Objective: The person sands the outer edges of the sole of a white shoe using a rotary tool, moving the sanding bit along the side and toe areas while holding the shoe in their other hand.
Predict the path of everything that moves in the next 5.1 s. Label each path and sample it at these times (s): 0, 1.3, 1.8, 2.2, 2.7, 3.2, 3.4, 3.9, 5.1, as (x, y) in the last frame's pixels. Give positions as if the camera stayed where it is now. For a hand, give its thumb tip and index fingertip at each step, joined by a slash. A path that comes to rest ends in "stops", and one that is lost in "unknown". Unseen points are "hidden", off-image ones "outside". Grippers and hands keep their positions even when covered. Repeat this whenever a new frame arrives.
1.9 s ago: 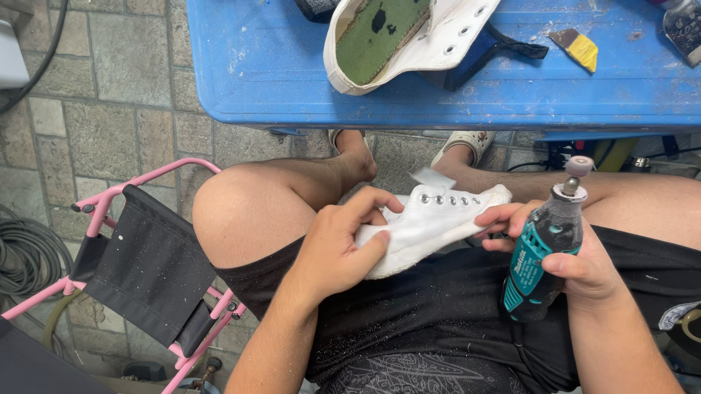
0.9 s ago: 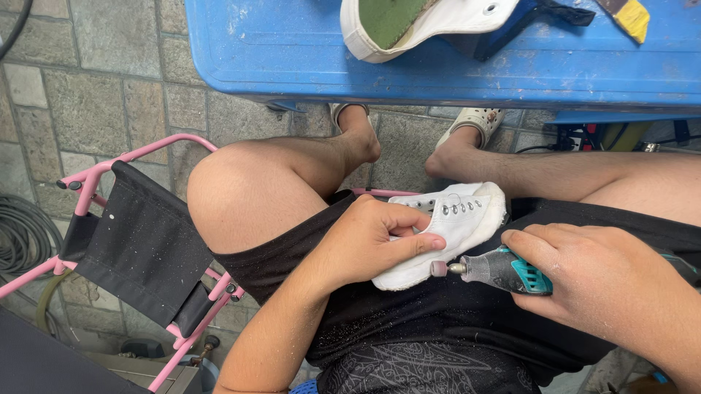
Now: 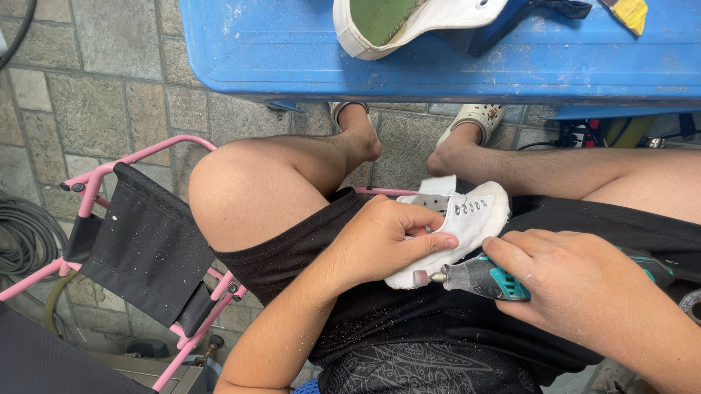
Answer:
teal and black rotary tool: (526, 279) (551, 276) (548, 275) (550, 275) (570, 275) (572, 273) (554, 277) (564, 273) (560, 276)
left hand: (454, 245)/(440, 247) (444, 238)/(438, 237) (445, 240)/(441, 236) (442, 237)/(437, 235) (435, 261)/(434, 243) (432, 252)/(425, 235) (433, 257)/(424, 237) (434, 250)/(425, 232) (443, 249)/(434, 233)
right hand: (508, 312)/(492, 249) (528, 303)/(519, 241) (525, 303)/(514, 240) (524, 304)/(513, 239) (545, 298)/(538, 234) (543, 296)/(541, 235) (534, 306)/(522, 241) (539, 300)/(532, 238) (539, 301)/(532, 241)

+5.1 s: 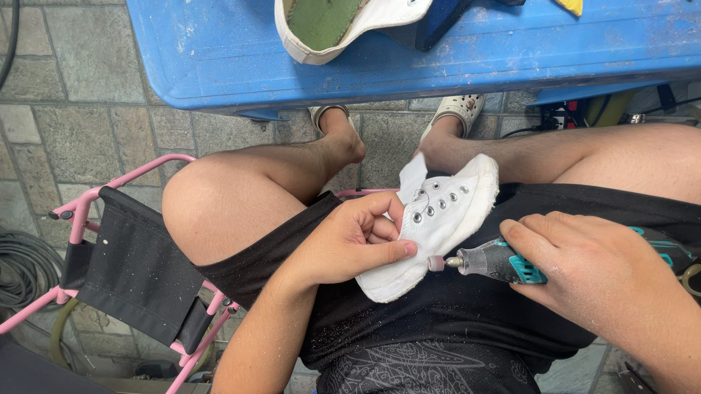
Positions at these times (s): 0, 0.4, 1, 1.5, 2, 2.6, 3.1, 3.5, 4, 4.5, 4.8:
white canvas shoe with paper tag: (432, 230) (440, 214) (504, 233) (493, 240) (494, 248) (483, 252) (440, 262) (430, 282) (428, 277) (432, 273) (429, 271)
teal and black rotary tool: (541, 264) (587, 264) (606, 211) (575, 207) (573, 204) (564, 202) (567, 311) (563, 276) (559, 282) (552, 282) (553, 282)
left hand: (418, 247)/(410, 231) (410, 265)/(415, 241) (447, 303)/(474, 256) (485, 353)/(504, 324) (478, 310)/(490, 303) (472, 297)/(476, 241) (422, 287)/(468, 236) (421, 297)/(469, 243) (419, 295)/(466, 239) (415, 288)/(469, 237) (411, 284)/(464, 231)
right hand: (524, 290)/(512, 231) (549, 279)/(567, 233) (593, 246)/(559, 187) (561, 249)/(517, 194) (562, 237)/(514, 192) (558, 228)/(509, 188) (555, 330)/(544, 274) (550, 308)/(528, 259) (546, 311)/(523, 266) (530, 299)/(511, 271) (528, 296)/(510, 267)

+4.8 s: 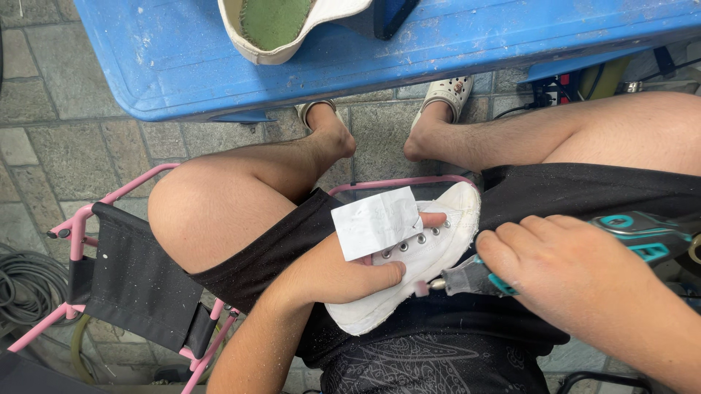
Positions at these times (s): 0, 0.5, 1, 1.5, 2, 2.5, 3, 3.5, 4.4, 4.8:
white canvas shoe with paper tag: (410, 260) (402, 252) (405, 250) (405, 240) (412, 230) (408, 265) (393, 271) (386, 271) (403, 263) (403, 261)
teal and black rotary tool: (542, 263) (551, 262) (565, 250) (566, 250) (579, 236) (528, 229) (529, 249) (507, 236) (555, 281) (560, 268)
left hand: (392, 275)/(443, 217) (391, 260)/(425, 198) (408, 272)/(426, 188) (402, 275)/(421, 200) (386, 293)/(453, 238) (396, 311)/(443, 283) (380, 281)/(419, 246) (262, 246)/(271, 213) (409, 295)/(424, 286) (413, 284)/(425, 276)
right hand: (519, 278)/(498, 250) (537, 292)/(505, 240) (540, 271)/(522, 219) (543, 273)/(522, 217) (561, 256)/(550, 207) (490, 274)/(483, 213) (483, 292)/(481, 237) (472, 286)/(468, 235) (544, 292)/(538, 239) (550, 284)/(529, 257)

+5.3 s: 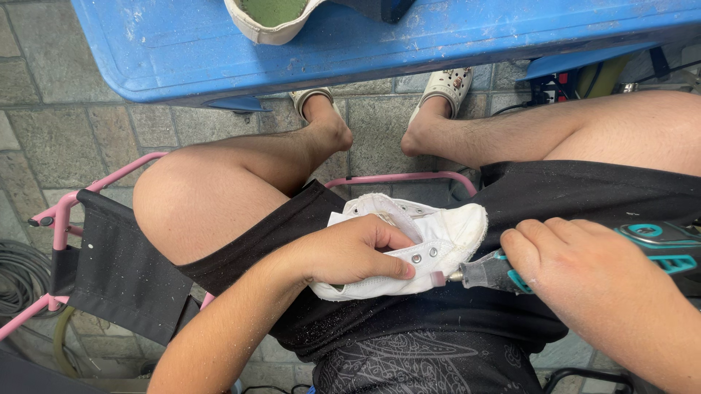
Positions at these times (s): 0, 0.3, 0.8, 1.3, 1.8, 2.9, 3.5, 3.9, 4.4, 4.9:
white canvas shoe with paper tag: (401, 252) (401, 251) (402, 248) (401, 247) (382, 226) (366, 220) (366, 222) (363, 238) (343, 224) (359, 232)
teal and black rotary tool: (556, 263) (555, 263) (551, 263) (564, 257) (574, 255) (483, 256) (474, 242) (520, 253) (509, 273) (491, 272)
left hand: (410, 274)/(422, 269) (408, 274)/(422, 268) (411, 274)/(424, 269) (410, 274)/(425, 268) (399, 282)/(418, 240) (384, 268)/(390, 231) (384, 264)/(401, 220) (366, 299)/(368, 288) (318, 256)/(317, 259) (336, 288)/(334, 279)
right hand: (542, 280)/(524, 252) (539, 279)/(522, 252) (534, 278)/(518, 251) (558, 269)/(546, 247) (535, 271)/(564, 232) (462, 284)/(473, 232) (448, 267)/(467, 215) (501, 282)/(500, 224) (499, 301)/(478, 246) (473, 299)/(460, 258)

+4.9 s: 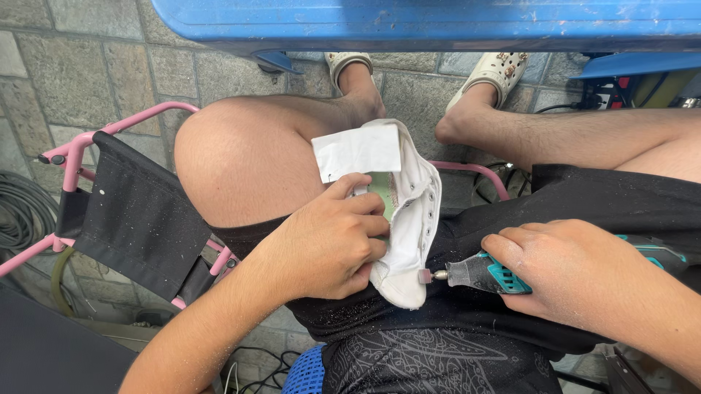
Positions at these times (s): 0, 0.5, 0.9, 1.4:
teal and black rotary tool: (531, 274) (524, 274) (513, 274) (506, 274)
left hand: (369, 270)/(367, 261) (369, 291)/(371, 260) (372, 290)/(374, 259) (378, 286)/(378, 254)
right hand: (507, 300)/(498, 255) (503, 304)/(492, 260) (491, 305)/(482, 260) (484, 302)/(480, 263)

